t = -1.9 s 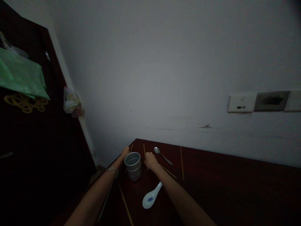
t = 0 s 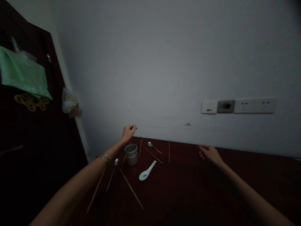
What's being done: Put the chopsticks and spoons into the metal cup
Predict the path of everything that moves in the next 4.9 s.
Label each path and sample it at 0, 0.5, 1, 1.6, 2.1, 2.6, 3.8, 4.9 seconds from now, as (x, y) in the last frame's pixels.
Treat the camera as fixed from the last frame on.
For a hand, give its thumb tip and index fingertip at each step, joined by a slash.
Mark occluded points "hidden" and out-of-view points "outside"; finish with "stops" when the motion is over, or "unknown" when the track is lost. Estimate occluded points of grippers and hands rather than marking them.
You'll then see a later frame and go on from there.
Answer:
left hand: (135, 126)/(137, 129) (177, 150)/(176, 152) (195, 170)/(189, 163) (194, 171)/(190, 164) (193, 171)/(190, 165) (193, 171)/(190, 165) (195, 176)/(191, 167) (155, 176)/(158, 168)
right hand: (199, 147)/(197, 147) (231, 167)/(228, 160) (244, 190)/(248, 183) (249, 192)/(249, 185) (251, 194)/(249, 186) (251, 194)/(249, 186) (233, 178)/(234, 177) (177, 156)/(175, 154)

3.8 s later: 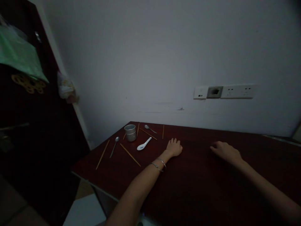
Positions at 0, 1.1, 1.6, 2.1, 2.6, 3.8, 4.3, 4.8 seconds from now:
wooden chopstick: (103, 154) (103, 154) (103, 154) (103, 154) (101, 155) (182, 140) (191, 146) (190, 149)
wooden chopstick: (130, 155) (130, 155) (130, 155) (130, 155) (130, 155) (191, 146) (193, 151) (192, 153)
left hand: (182, 146)/(179, 142) (149, 142)/(152, 138) (104, 144)/(103, 146) (107, 148)/(104, 151) (106, 148)/(104, 150) (180, 131)/(179, 132) (188, 136)/(187, 137) (188, 139)/(187, 140)
right hand: (209, 146)/(211, 146) (168, 130)/(166, 130) (132, 151)/(133, 152) (128, 154)/(129, 154) (130, 154)/(128, 154) (189, 141)/(187, 141) (191, 146)/(189, 146) (189, 147)/(188, 147)

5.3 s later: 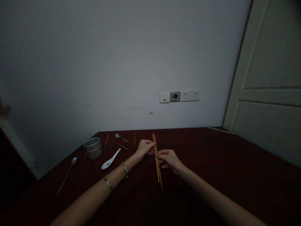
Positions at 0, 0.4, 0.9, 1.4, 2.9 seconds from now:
wooden chopstick: (156, 158) (154, 161) (146, 168) (145, 171) (145, 173)
wooden chopstick: (158, 163) (156, 164) (148, 172) stops
left hand: (156, 143)/(155, 146) (155, 144)/(153, 148) (149, 153)/(147, 157) (148, 155)/(146, 157) (121, 123)/(119, 128)
right hand: (156, 155)/(157, 155) (154, 157)/(155, 157) (152, 160)/(153, 163) (150, 167)/(150, 169) (139, 148)/(136, 148)

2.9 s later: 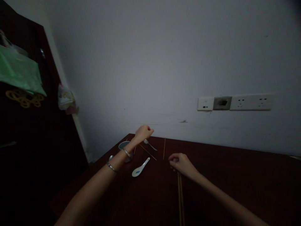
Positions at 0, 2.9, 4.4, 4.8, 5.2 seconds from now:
wooden chopstick: hidden (118, 146) (189, 150) (197, 159) (197, 163)
wooden chopstick: (148, 152) (146, 148) (198, 155) (201, 164) (201, 167)
left hand: (152, 131)/(150, 135) (122, 142)/(119, 142) (191, 145)/(188, 144) (199, 154)/(196, 152) (200, 158)/(196, 156)
right hand: (171, 163)/(168, 162) (148, 151)/(149, 149) (194, 155)/(193, 152) (197, 163)/(195, 160) (196, 167)/(195, 165)

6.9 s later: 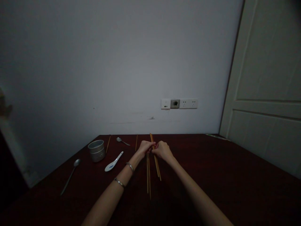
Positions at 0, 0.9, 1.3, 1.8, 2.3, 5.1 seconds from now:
wooden chopstick: (155, 156) (155, 174) (154, 174) stops
wooden chopstick: (108, 144) (108, 144) (108, 144) (108, 144) (108, 144) (117, 130)
wooden chopstick: (156, 158) (157, 177) (155, 177) stops
wooden chopstick: (136, 143) (136, 143) (136, 143) (136, 143) (136, 143) (141, 138)
left hand: (156, 142)/(155, 147) (144, 147)/(146, 151) (143, 148)/(146, 152) (144, 148)/(146, 153) (143, 149)/(146, 153) (120, 131)/(120, 131)
right hand: (153, 151)/(155, 150) (154, 170)/(154, 165) (153, 170)/(153, 165) (151, 170)/(152, 166) (153, 164)/(154, 164) (140, 137)/(140, 140)

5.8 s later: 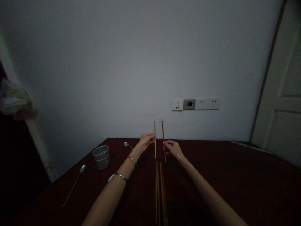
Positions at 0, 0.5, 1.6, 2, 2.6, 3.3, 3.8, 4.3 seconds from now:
wooden chopstick: (155, 139) (167, 148) (163, 157) (164, 161) (169, 169) (171, 188) (172, 202) (171, 201)
wooden chopstick: (164, 143) (168, 150) (165, 158) (166, 162) (170, 170) (173, 189) (176, 206) (174, 205)
left hand: (157, 135)/(156, 137) (168, 143)/(167, 144) (163, 142)/(161, 147) (164, 145)/(162, 149) (168, 149)/(166, 155) (152, 150)/(154, 155) (152, 154)/(153, 156) (151, 154)/(153, 156)
right hand: (164, 143)/(163, 144) (166, 148)/(166, 149) (164, 156)/(163, 157) (163, 154)/(166, 156) (168, 161)/(169, 161) unknown

